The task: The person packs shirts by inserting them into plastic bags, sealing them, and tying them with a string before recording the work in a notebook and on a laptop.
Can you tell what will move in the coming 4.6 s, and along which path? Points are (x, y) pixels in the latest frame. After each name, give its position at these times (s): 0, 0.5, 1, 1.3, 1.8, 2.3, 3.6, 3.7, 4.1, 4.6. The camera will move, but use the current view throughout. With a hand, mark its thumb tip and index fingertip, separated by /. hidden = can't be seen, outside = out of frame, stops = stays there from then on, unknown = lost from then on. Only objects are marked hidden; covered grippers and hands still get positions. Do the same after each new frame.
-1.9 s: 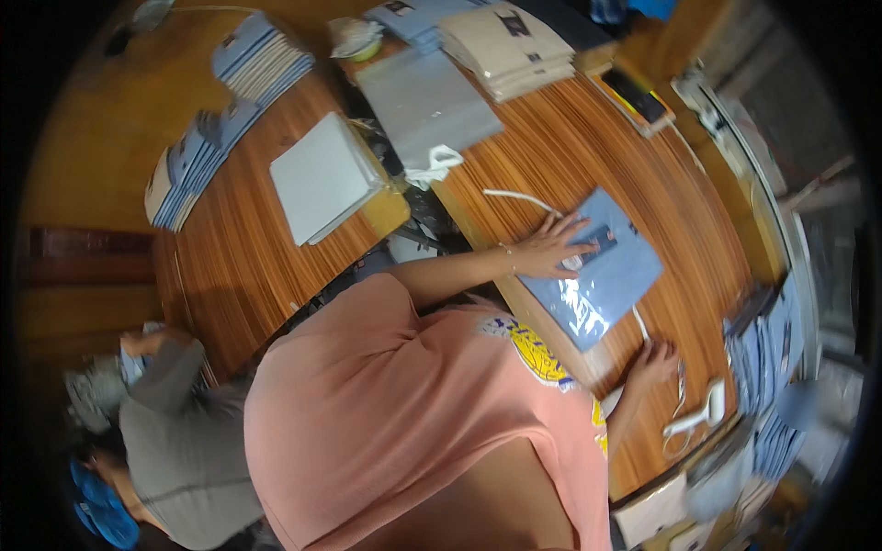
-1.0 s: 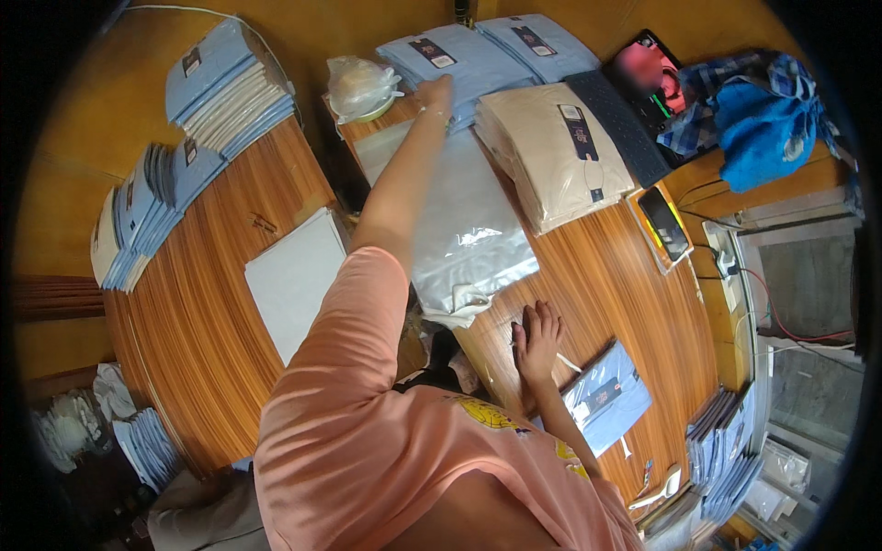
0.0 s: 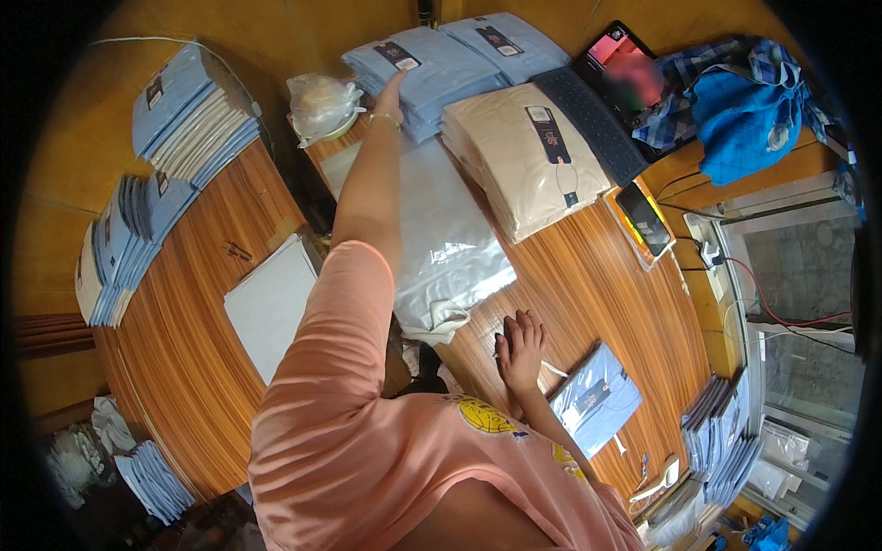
bagged light blue shirt: (420, 65) (432, 57) (428, 19) (487, 75) (470, 369) (452, 315) (602, 434) (596, 428) (608, 441) (608, 441)
bagged light blue shirt: hidden hidden hidden hidden hidden hidden (471, 324) (471, 324) (466, 313) (467, 359)
left hand: (414, 71)/(413, 77) (422, 66)/(405, 74) (403, 23)/(387, 29) (398, 42)/(397, 39) (387, 323)/(392, 303) (414, 295)/(372, 269) (579, 387)/(585, 362) (569, 388)/(576, 360) (493, 299)/(481, 258) (428, 370)/(472, 344)
right hand: (505, 339)/(513, 321) (506, 339)/(513, 320) (501, 336)/(510, 318) (512, 332)/(524, 314) (508, 327)/(508, 285) (480, 276)/(503, 245) (618, 416)/(627, 406) (610, 415)/(622, 404) (626, 421)/(634, 409) (498, 310)/(500, 286)

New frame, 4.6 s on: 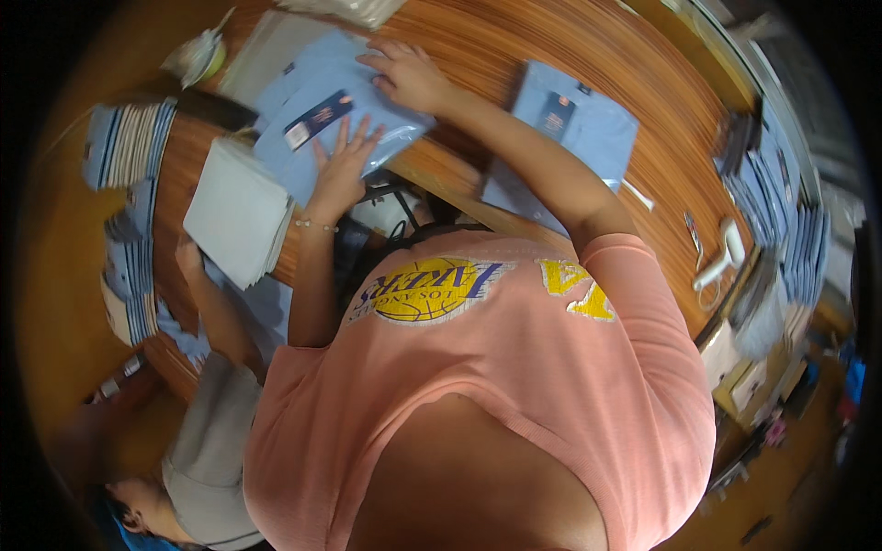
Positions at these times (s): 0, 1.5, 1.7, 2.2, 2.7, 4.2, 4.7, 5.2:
bagged light blue shirt: (340, 121) (577, 155) (575, 141) (575, 141) (575, 141) hidden hidden hidden
bagged light blue shirt: (306, 72) (306, 72) (336, 98) (365, 127) (387, 85) (566, 146) (566, 146) hidden
bagged light blue shirt: hidden hidden hidden (266, 124) (266, 124) (339, 110) (326, 104) (634, 125)
left hand: (357, 174)/(381, 125) (505, 124)/(483, 79) (410, 80)/(368, 50) (400, 172)/(402, 169) (396, 131)/(442, 129) (288, 106)/(256, 117) (274, 80)/(253, 68) (520, 20)/outside
right hand: (380, 79)/(368, 59) (610, 207)/(626, 184) (620, 190)/(638, 167) (400, 87)/(406, 65) (395, 73)/(392, 60) (636, 179)/(650, 167) (619, 143)/(630, 119) (671, 101)/(680, 83)

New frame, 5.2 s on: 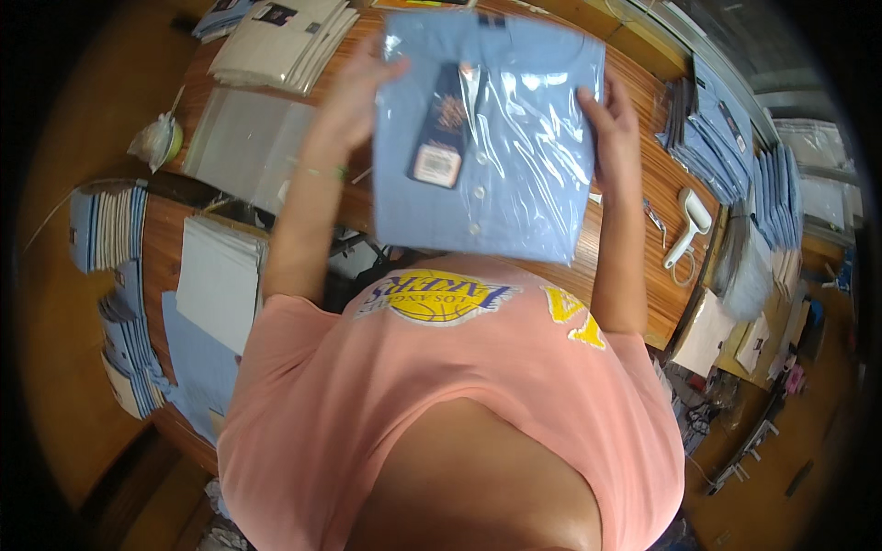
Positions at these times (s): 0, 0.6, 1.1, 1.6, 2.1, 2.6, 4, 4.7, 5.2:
bagged light blue shirt: (485, 138) (511, 155) (515, 143) (513, 162) (516, 153) (508, 151) (502, 179) (503, 187) (501, 187)
left hand: (413, 62)/(404, 37) (515, 106)/(507, 104) (494, 164)/(502, 124) (492, 150)/(495, 129) (489, 136)/(498, 128) (481, 146)/(503, 129) (467, 111)/(456, 115) (432, 252)/(419, 210) (436, 239)/(426, 219)
right hand: (576, 91)/(587, 69) (529, 118)/(518, 93) (539, 174)/(513, 114) (535, 159)/(507, 114) (530, 142)/(507, 118) (533, 156)/(510, 119) (560, 128)/(553, 135) (526, 267)/(567, 235) (524, 255)/(544, 239)

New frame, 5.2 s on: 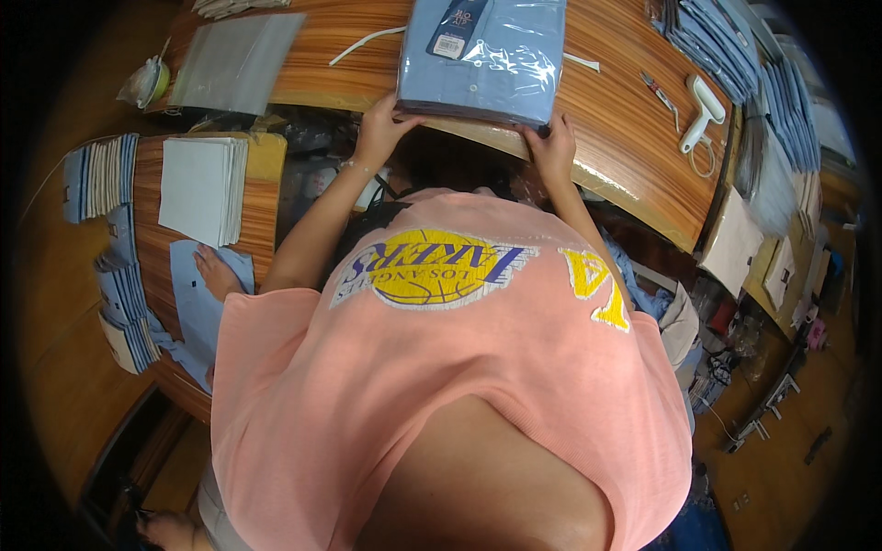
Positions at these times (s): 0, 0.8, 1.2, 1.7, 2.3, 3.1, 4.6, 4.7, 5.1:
left hand: (419, 114)/(407, 95) (423, 116)/(402, 81) (386, 36)/outside outside outside (189, 19)/outside (314, 300)/(322, 307) (315, 298)/(323, 304) (343, 300)/(350, 303)
right hand: (520, 126)/(540, 108) (517, 128)/(547, 97) (580, 73)/(595, 46) outside outside outside (604, 268)/(601, 270) (605, 266)/(602, 268) (609, 260)/(605, 264)

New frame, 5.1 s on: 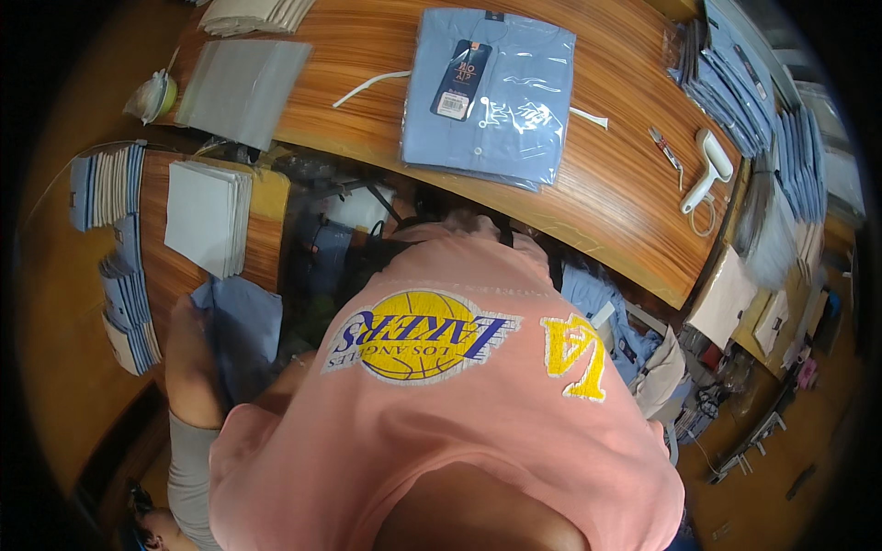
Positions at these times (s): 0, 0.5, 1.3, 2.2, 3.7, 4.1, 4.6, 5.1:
white string: (372, 81) (372, 81) (372, 81) (372, 81) (372, 81) (377, 86) (387, 44) (440, 70)
left hand: (338, 348)/(345, 350) (376, 118)/(379, 109) (422, 162)/(411, 131) (457, 2)/outside outside (336, 90)/(334, 90) (359, 21)/(384, 29) (514, 84)/(513, 85)
right hand: (593, 322)/(589, 323) (621, 188)/(618, 191) (517, 180)/(541, 154) (565, 54)/(563, 34) (564, 12)/(566, 1) (616, 140)/(618, 136) (616, 91)/(615, 96) (502, 60)/(502, 61)

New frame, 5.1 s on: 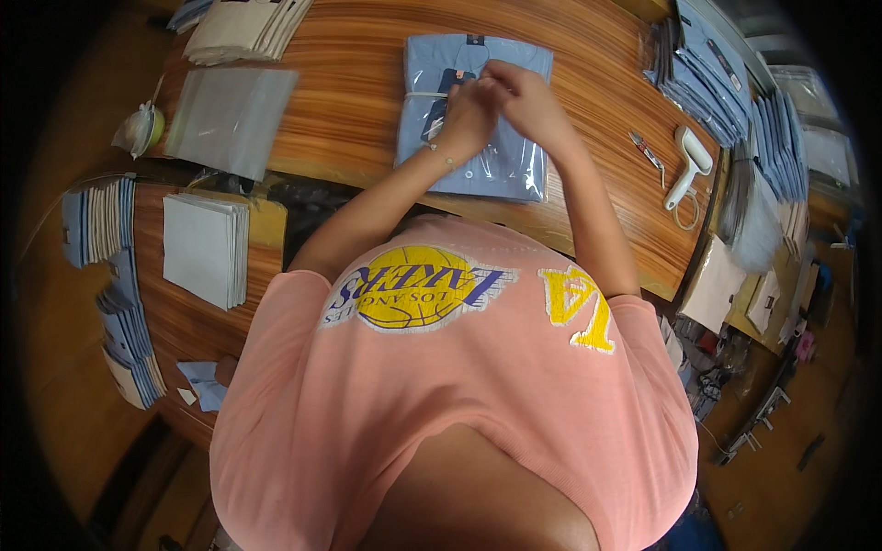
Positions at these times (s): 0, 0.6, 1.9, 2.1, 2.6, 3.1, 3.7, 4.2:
white string: (430, 95) (472, 100) (495, 104) (495, 113) (496, 108) (519, 110) (530, 120) (551, 134)
left hand: (498, 101)/(497, 101) (506, 110)/(507, 77) (522, 120)/(516, 118) (516, 134)/(507, 130) (516, 129)/(512, 124) (527, 114)/(514, 118) (542, 71)/(532, 75) (543, 138)/(543, 135)
right hand: (488, 81)/(488, 82) (508, 94)/(507, 86) (519, 118)/(519, 111) (523, 137)/(525, 133) (535, 125)/(536, 138) (545, 135)/(542, 150) (530, 142)/(527, 155) (529, 141)/(522, 147)

